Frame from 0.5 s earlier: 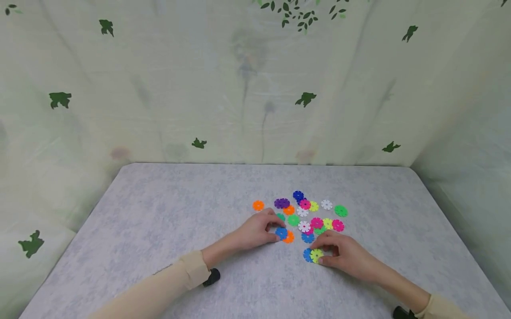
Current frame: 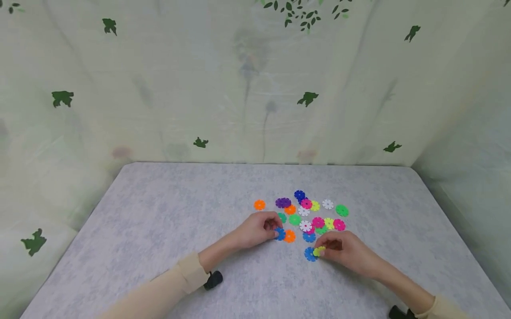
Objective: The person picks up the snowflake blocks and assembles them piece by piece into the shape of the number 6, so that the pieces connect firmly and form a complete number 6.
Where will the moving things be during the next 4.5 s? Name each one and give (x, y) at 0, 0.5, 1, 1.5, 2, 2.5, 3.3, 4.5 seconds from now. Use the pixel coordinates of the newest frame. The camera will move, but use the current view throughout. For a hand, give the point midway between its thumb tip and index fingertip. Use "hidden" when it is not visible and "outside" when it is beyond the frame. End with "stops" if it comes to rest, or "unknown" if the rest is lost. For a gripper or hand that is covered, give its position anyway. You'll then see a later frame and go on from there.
blue snowflake block: (280, 234) (270, 228) (267, 230) (273, 237) (275, 242) (276, 246) (271, 244) (270, 241)
yellow snowflake block: (319, 252) (310, 241) (300, 233) (293, 236) (287, 239) (284, 242) (277, 233) (275, 232)
left hand: (272, 232) (263, 226) (260, 226) (265, 231) (266, 238) (269, 241) (267, 238) (266, 236)
right hand: (309, 251) (300, 238) (292, 230) (285, 233) (281, 237) (280, 242) (301, 240) (300, 250)

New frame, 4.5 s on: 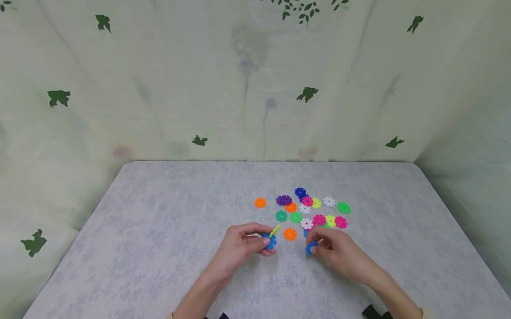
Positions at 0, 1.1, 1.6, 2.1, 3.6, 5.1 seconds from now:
blue snowflake block: (269, 241) (275, 249) (274, 251) (275, 253) (276, 261) (279, 264)
yellow snowflake block: (275, 231) (282, 239) (282, 245) (283, 245) (275, 248) (278, 251)
blue snowflake block: (311, 248) (296, 236) (295, 241) (294, 238) (277, 235) (278, 238)
white snowflake block: (307, 223) (307, 223) (307, 223) (307, 223) (307, 223) (303, 233)
left hand: (266, 236) (271, 243) (272, 248) (274, 245) (268, 232) (271, 236)
right hand: (301, 249) (286, 230) (282, 238) (283, 234) (301, 221) (295, 231)

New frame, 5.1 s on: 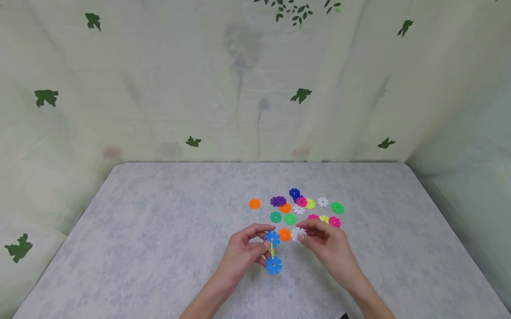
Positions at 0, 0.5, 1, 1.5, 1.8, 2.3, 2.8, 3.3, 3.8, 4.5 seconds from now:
blue snowflake block: (274, 265) (277, 272) (275, 275) (274, 280) (274, 271) (272, 268) (270, 266) (270, 267) (271, 271) (266, 276)
yellow snowflake block: (273, 252) (276, 257) (276, 261) (276, 265) (274, 257) (271, 254) (269, 253) (269, 252) (271, 257) (269, 262)
blue snowflake block: (272, 239) (277, 245) (278, 248) (279, 251) (274, 244) (271, 242) (270, 241) (269, 240) (271, 244) (273, 249)
white snowflake block: (298, 234) (290, 236) (285, 241) (285, 244) (280, 234) (277, 231) (276, 230) (275, 229) (278, 234) (280, 244)
orange snowflake block: (284, 235) (284, 235) (284, 235) (284, 235) (284, 235) (284, 235) (285, 234) (292, 232) (296, 229) (289, 236)
left hand: (266, 237) (270, 242) (272, 244) (273, 246) (269, 240) (265, 237) (264, 238) (264, 236) (266, 238) (269, 245)
right hand: (289, 231) (283, 235) (279, 241) (277, 242) (285, 232) (278, 232) (275, 235) (282, 231) (287, 226) (280, 233)

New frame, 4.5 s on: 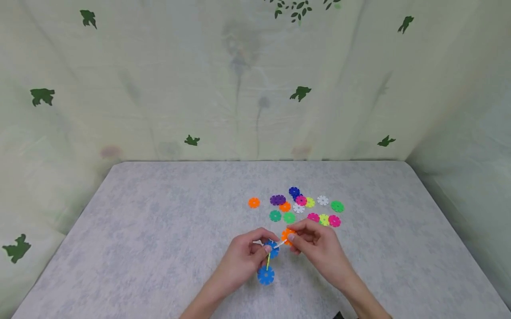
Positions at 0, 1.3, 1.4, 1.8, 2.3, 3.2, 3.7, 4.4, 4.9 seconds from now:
blue snowflake block: (266, 276) (286, 280) (287, 284) (291, 284) (290, 284) (288, 292) (287, 298) (299, 292) (296, 286)
yellow snowflake block: (268, 261) (277, 271) (278, 274) (281, 276) (281, 275) (278, 280) (278, 286) (288, 283) (285, 278)
blue snowflake block: (272, 249) (268, 260) (269, 264) (271, 266) (271, 265) (270, 269) (270, 273) (277, 275) (274, 271)
white snowflake block: (279, 244) (267, 248) (268, 251) (270, 253) (269, 252) (270, 256) (271, 260) (274, 261) (270, 257)
orange snowflake block: (288, 237) (268, 236) (270, 239) (271, 241) (270, 241) (272, 244) (274, 248) (273, 250) (270, 245)
pink snowflake block: (303, 226) (303, 226) (303, 226) (302, 227) (304, 229) (293, 233) (283, 240) (280, 239) (276, 234)
left hand: (269, 245) (261, 233) (263, 234) (264, 238) (262, 238) (265, 238) (267, 243) (269, 244) (266, 240)
right hand: (280, 233) (296, 227) (297, 225) (294, 227) (296, 230) (286, 231) (277, 239) (283, 230) (298, 232)

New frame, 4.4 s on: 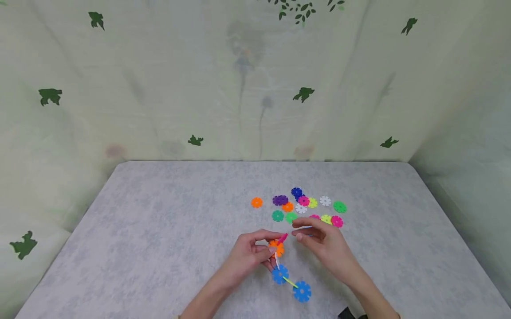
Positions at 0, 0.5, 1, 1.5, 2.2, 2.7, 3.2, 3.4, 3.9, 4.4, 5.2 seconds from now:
blue snowflake block: (302, 292) (299, 285) (298, 284) (299, 283) (299, 292) (294, 302) (304, 299) (308, 303) (313, 293) (317, 300) (318, 288)
yellow snowflake block: (291, 283) (288, 277) (287, 277) (288, 276) (288, 284) (285, 292) (292, 292) (296, 298) (300, 292) (304, 298) (305, 288)
blue snowflake block: (280, 274) (277, 270) (277, 270) (277, 269) (279, 274) (276, 281) (281, 283) (284, 291) (289, 289) (292, 295) (292, 287)
white snowflake block: (277, 261) (273, 257) (273, 257) (274, 256) (276, 261) (275, 267) (278, 270) (280, 279) (281, 278) (284, 283) (284, 278)
orange snowflake block: (276, 249) (273, 244) (272, 245) (272, 245) (276, 249) (277, 255) (278, 258) (276, 266) (274, 267) (277, 272) (275, 267)
pink snowflake block: (283, 238) (279, 234) (278, 235) (278, 234) (283, 238) (282, 246) (281, 248) (280, 254) (276, 254) (278, 259) (275, 254)
blue snowflake block: (307, 235) (307, 235) (308, 236) (307, 231) (295, 232) (292, 240) (289, 239) (285, 243) (277, 243) (279, 247) (274, 241)
right hand: (286, 230) (301, 232) (299, 235) (299, 230) (287, 228) (284, 235) (279, 235) (276, 237) (296, 223) (310, 214) (307, 220)

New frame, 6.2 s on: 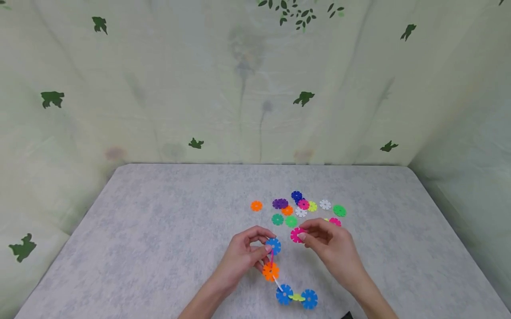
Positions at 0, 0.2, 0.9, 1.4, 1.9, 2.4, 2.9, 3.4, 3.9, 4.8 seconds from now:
blue snowflake block: (309, 299) (310, 300) (313, 312) (322, 295) (322, 282) (321, 285) (320, 286) (319, 286) (320, 296) (312, 299)
yellow snowflake block: (297, 298) (297, 299) (298, 309) (309, 295) (310, 284) (308, 288) (308, 287) (307, 288) (307, 297) (300, 299)
blue snowflake block: (284, 294) (284, 295) (285, 304) (297, 296) (297, 286) (296, 288) (294, 288) (294, 289) (293, 296) (288, 298)
white snowflake block: (277, 284) (277, 284) (277, 291) (287, 285) (287, 278) (286, 280) (285, 279) (284, 280) (284, 285) (280, 287)
pink snowflake block: (298, 235) (294, 236) (284, 243) (285, 239) (280, 233) (281, 234) (280, 234) (279, 235) (282, 239) (281, 243)
green snowflake block: (320, 231) (320, 231) (320, 231) (320, 231) (320, 231) (320, 231) (318, 234) (307, 231) (294, 231) (292, 237)
right hand: (292, 232) (288, 233) (279, 241) (285, 233) (316, 225) (311, 233) (311, 233) (300, 230) (288, 228) (285, 233)

